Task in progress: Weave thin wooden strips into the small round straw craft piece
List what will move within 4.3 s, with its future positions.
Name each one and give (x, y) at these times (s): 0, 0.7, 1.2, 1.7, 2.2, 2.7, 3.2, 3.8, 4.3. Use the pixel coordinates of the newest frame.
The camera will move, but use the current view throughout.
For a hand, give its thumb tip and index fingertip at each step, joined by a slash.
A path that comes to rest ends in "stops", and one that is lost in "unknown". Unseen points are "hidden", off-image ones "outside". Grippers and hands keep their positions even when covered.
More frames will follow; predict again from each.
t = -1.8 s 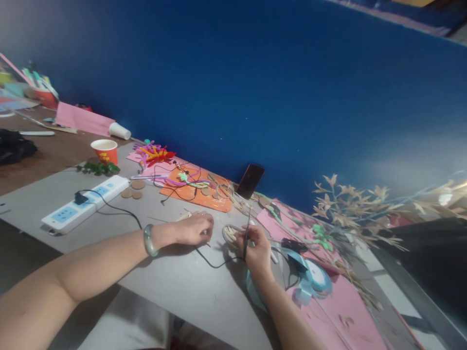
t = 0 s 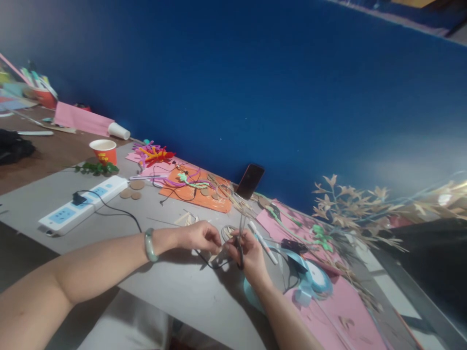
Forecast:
black-handled scissors: (240, 243) (226, 247) (227, 246) (227, 246) (228, 246) (236, 242) (238, 243) (235, 244) (229, 248)
thin wooden strip: (221, 250) (219, 230) (220, 231) (220, 232) (220, 231) (218, 227) (221, 238) (218, 226) (215, 219)
left hand: (221, 253)/(220, 250) (220, 228)/(219, 231) (220, 231)/(219, 234) (222, 231)/(221, 234) (220, 230)/(219, 233) (215, 230)/(216, 230) (218, 238)/(219, 238) (222, 226)/(219, 226) (219, 224)/(217, 222)
right hand: (226, 244)/(233, 234) (214, 251)/(223, 244) (215, 251)/(223, 244) unknown

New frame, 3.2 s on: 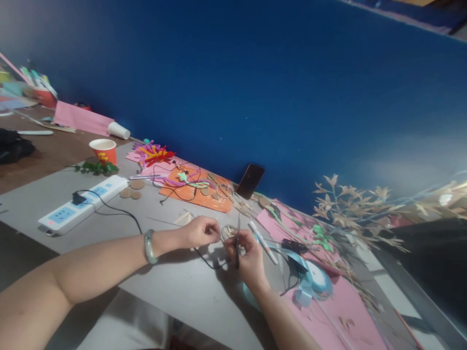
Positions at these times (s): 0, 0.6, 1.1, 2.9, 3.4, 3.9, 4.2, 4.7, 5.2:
black-handled scissors: (238, 243) (235, 243) (229, 248) (228, 246) (229, 246) (234, 244) (236, 243) (234, 246) (238, 243)
thin wooden strip: (221, 237) (218, 226) (214, 218) (218, 228) (220, 229) (222, 235) (221, 238) stops
left hand: (218, 237)/(219, 238) (222, 225)/(218, 225) (218, 224)/(217, 222) (220, 231)/(221, 236) (220, 233)/(223, 237) (220, 233)/(221, 238) (221, 234)/(221, 239) (223, 238)/(223, 238) (225, 238)/(227, 237)
right hand: (227, 244)/(233, 235) (224, 241)/(232, 234) (218, 249)/(226, 240) (219, 251)/(227, 243) (220, 250)/(227, 245) (221, 248)/(231, 237) stops

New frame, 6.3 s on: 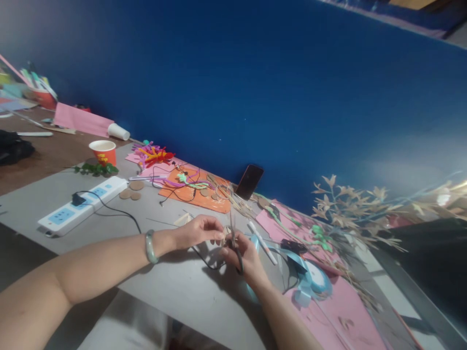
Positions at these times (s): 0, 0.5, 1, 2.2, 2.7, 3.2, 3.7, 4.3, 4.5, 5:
black-handled scissors: (234, 244) (228, 247) (229, 247) (249, 240) (251, 238) (247, 238) (246, 238) (239, 244) (244, 241) (240, 243)
thin wooden strip: (223, 239) (222, 233) (222, 233) (205, 217) hidden hidden hidden hidden hidden hidden
thin wooden strip: hidden hidden hidden hidden hidden (206, 223) (225, 241) (219, 253) (221, 249) (218, 234)
left hand: (225, 236)/(223, 236) (224, 234)/(222, 233) (223, 234)/(221, 233) (207, 217)/(211, 216) (204, 218)/(203, 221) (210, 223)/(208, 224) (226, 245)/(222, 246) (225, 253)/(221, 254) (225, 249)/(221, 247) (225, 229)/(221, 230)
right hand: (222, 249)/(227, 240) (217, 251)/(226, 242) (217, 250)/(226, 244) (243, 238)/(245, 231) (247, 233)/(250, 227) (241, 235)/(245, 230) (231, 241)/(236, 232) (225, 246)/(232, 236) (230, 241)/(236, 233) (227, 243)/(233, 234)

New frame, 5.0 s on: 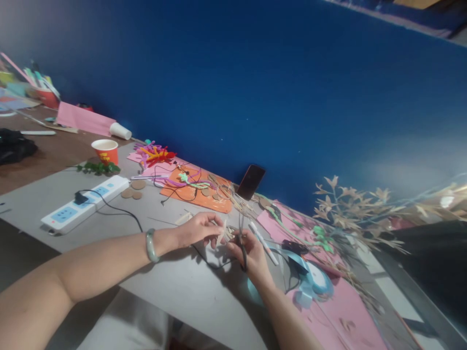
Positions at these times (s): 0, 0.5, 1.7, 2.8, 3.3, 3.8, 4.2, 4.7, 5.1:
black-handled scissors: (242, 243) (229, 246) (229, 246) (240, 243) (244, 240) (231, 244) stops
thin wooden strip: (220, 234) (223, 234) (223, 235) (224, 236) (221, 233) (215, 218) stops
left hand: (227, 230)/(223, 230) (226, 229)/(224, 232) (226, 230)/(224, 232) (227, 232)/(222, 231) (226, 240)/(223, 237) (222, 224)/(219, 224) (220, 226)/(220, 226) (219, 227)/(220, 227) (222, 224)/(219, 225)
right hand: (229, 243)/(234, 234) (219, 251)/(227, 244) (219, 253)/(226, 246) (225, 246)/(233, 235) (227, 244)/(236, 235) (219, 249)/(229, 242) (218, 253)/(227, 244) stops

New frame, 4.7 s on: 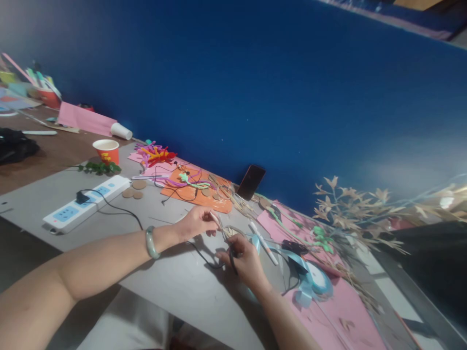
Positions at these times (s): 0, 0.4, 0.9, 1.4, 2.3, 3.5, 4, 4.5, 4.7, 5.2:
black-handled scissors: (230, 248) (231, 246) (233, 244) (231, 245) (229, 245) (243, 239) stops
thin wooden strip: (216, 219) (217, 219) (215, 221) (218, 215) (217, 219) (225, 232) (204, 208) hidden hidden hidden
left hand: (220, 227)/(221, 226) (222, 224)/(219, 225) (220, 224)/(212, 224) (223, 221)/(219, 217) (222, 220)/(217, 217) (219, 234)/(220, 230) (200, 210)/(207, 210) (201, 223)/(201, 224) (212, 225)/(211, 226) (224, 244)/(221, 247)
right hand: (218, 253)/(228, 245) (220, 251)/(229, 245) (220, 248)/(231, 243) (219, 248)/(229, 241) (219, 250)/(227, 242) (237, 240)/(240, 233) (244, 237)/(245, 231) (241, 236)/(243, 231) (237, 237)/(242, 232) (230, 242)/(236, 233)

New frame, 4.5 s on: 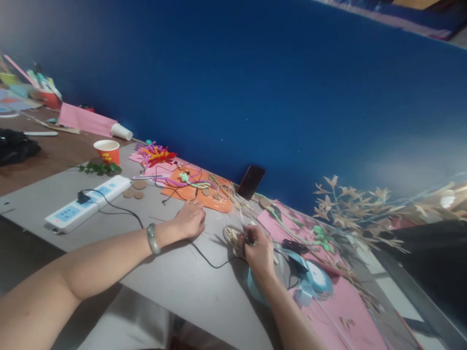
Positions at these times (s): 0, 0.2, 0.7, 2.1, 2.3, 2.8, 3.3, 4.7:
thin wooden strip: hidden hidden hidden hidden (200, 218) (223, 242) stops
left hand: (202, 223)/(202, 224) (212, 224)/(211, 226) (224, 243)/(221, 246) (199, 220)/(193, 221) (197, 219)/(194, 221) (220, 241)/(218, 241) (224, 247)/(220, 244) (224, 246)/(222, 245)
right hand: (242, 235)/(244, 231) (237, 236)/(242, 231) (230, 242)/(236, 232) (245, 234)/(249, 228) (244, 235)/(248, 228) (233, 238)/(240, 230) (230, 241)/(237, 232) (234, 239)/(240, 232)

